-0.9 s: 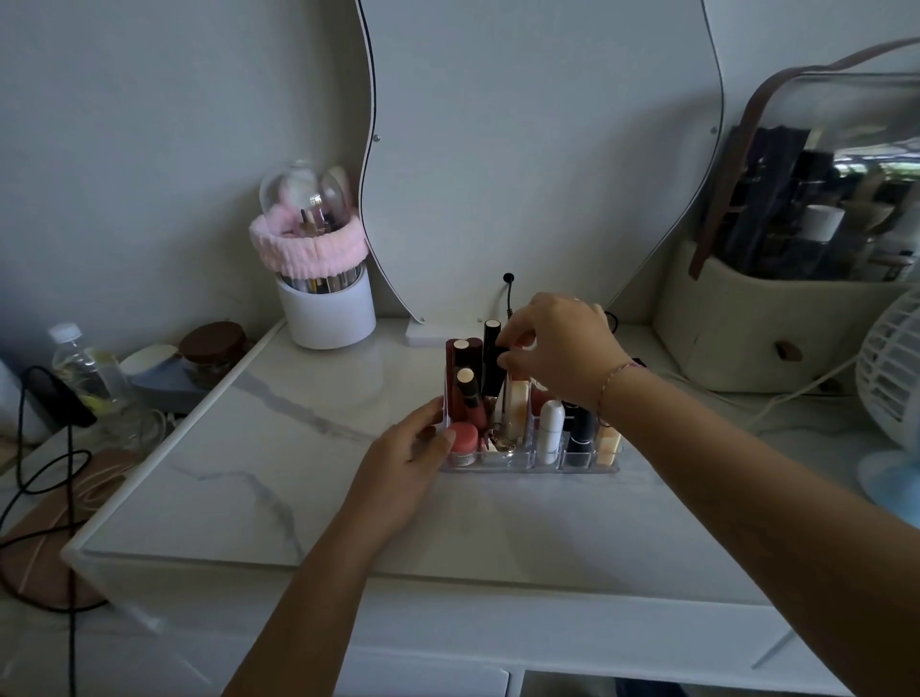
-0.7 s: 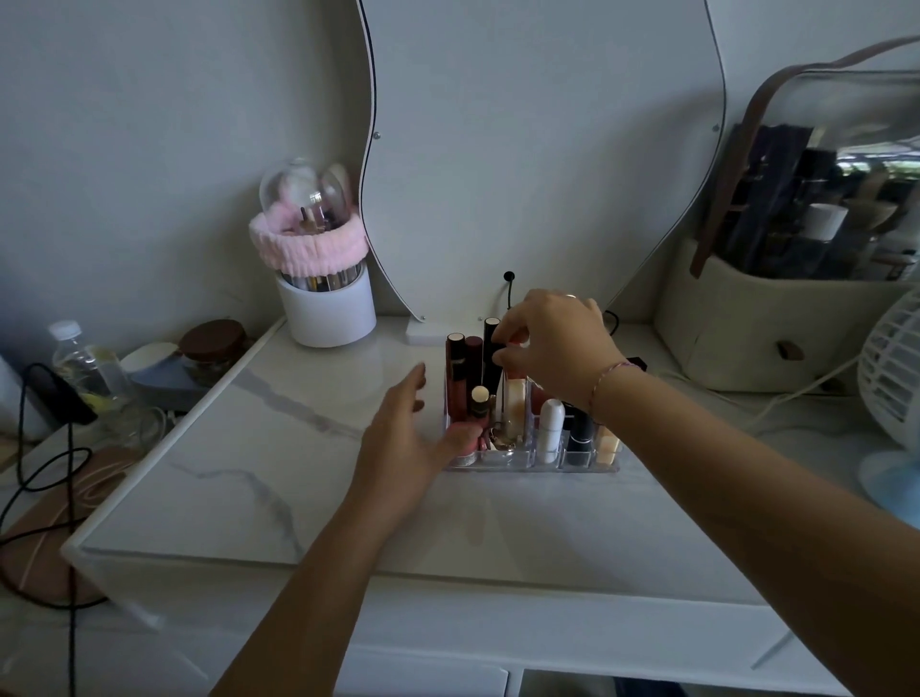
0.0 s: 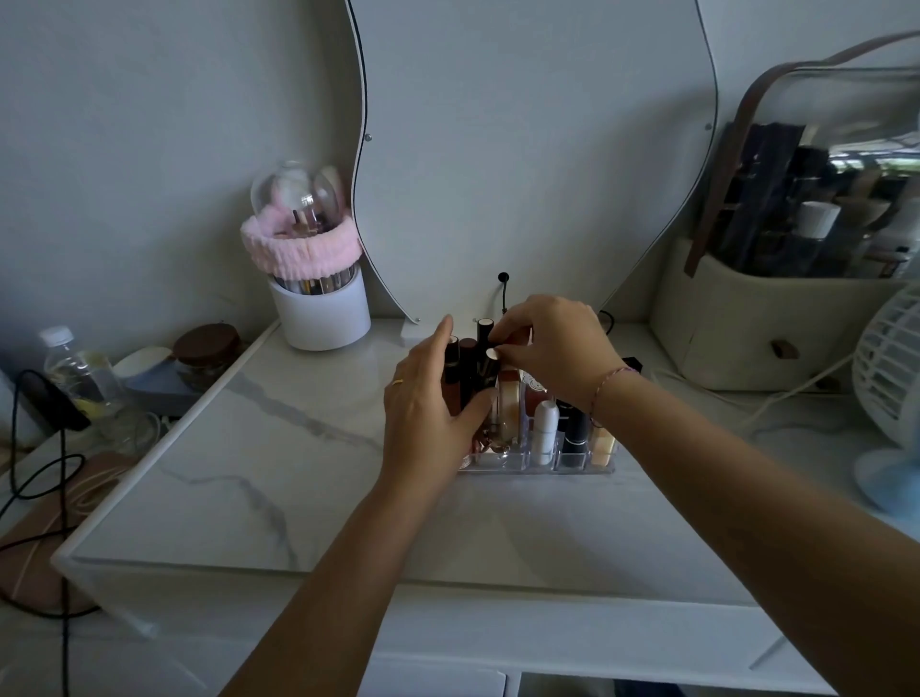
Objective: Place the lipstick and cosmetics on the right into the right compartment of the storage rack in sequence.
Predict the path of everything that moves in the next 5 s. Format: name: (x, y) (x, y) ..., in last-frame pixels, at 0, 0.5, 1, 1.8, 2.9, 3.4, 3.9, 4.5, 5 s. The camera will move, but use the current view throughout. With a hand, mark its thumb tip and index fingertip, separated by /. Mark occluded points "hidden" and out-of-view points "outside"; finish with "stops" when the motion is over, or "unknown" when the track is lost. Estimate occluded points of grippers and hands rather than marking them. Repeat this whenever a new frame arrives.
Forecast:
black rectangular lipstick: (631, 365) (631, 365) (631, 365) (631, 365) (619, 304) (526, 382) (490, 384) (489, 400) (492, 402)
red lip gloss with black cap: (486, 382) (456, 374) (449, 379) (449, 379) (449, 379) (449, 379) (449, 379) (449, 379) (454, 389)
left hand: (492, 388)/(445, 318) (465, 372)/(464, 313) (481, 369)/(439, 302) (445, 415)/(427, 388) (495, 464)/(498, 429) (476, 448)/(475, 428) (475, 446)/(478, 431) (463, 421)/(427, 361) (456, 357)/(472, 323)
right hand: (492, 341)/(484, 332) (490, 340)/(478, 332) (490, 339)/(483, 330) (624, 307)/(618, 293) (626, 317)/(618, 289) (524, 381)/(521, 340) (488, 375)/(478, 341) (492, 376)/(488, 348) (498, 368)/(489, 356)

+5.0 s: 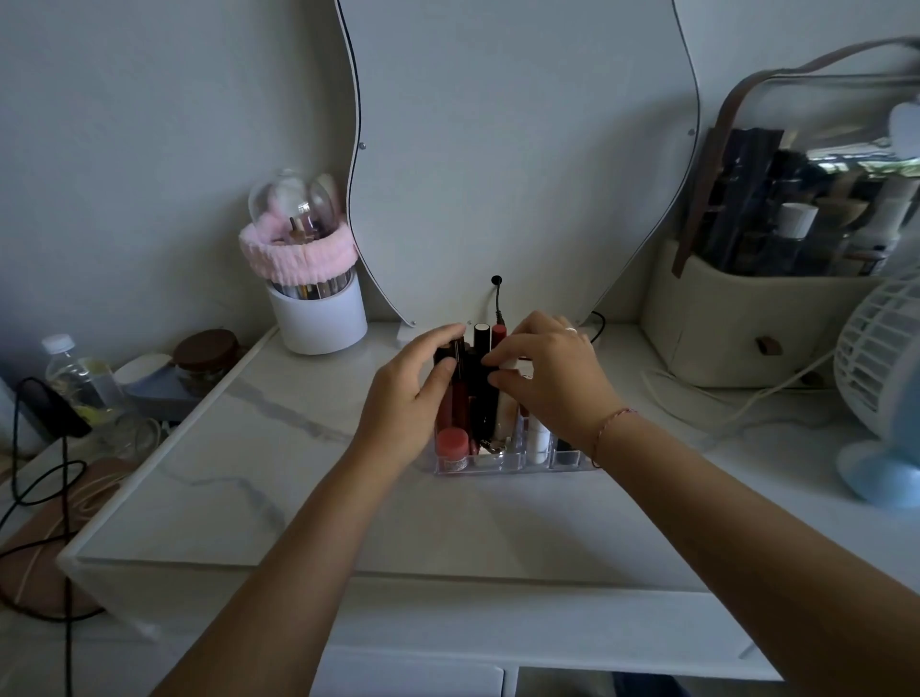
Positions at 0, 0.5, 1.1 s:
left hand: (450, 357)/(465, 324) (449, 359)/(458, 320) (454, 369)/(442, 328)
right hand: (490, 368)/(481, 356) (493, 377)/(474, 357) (486, 389)/(477, 343)

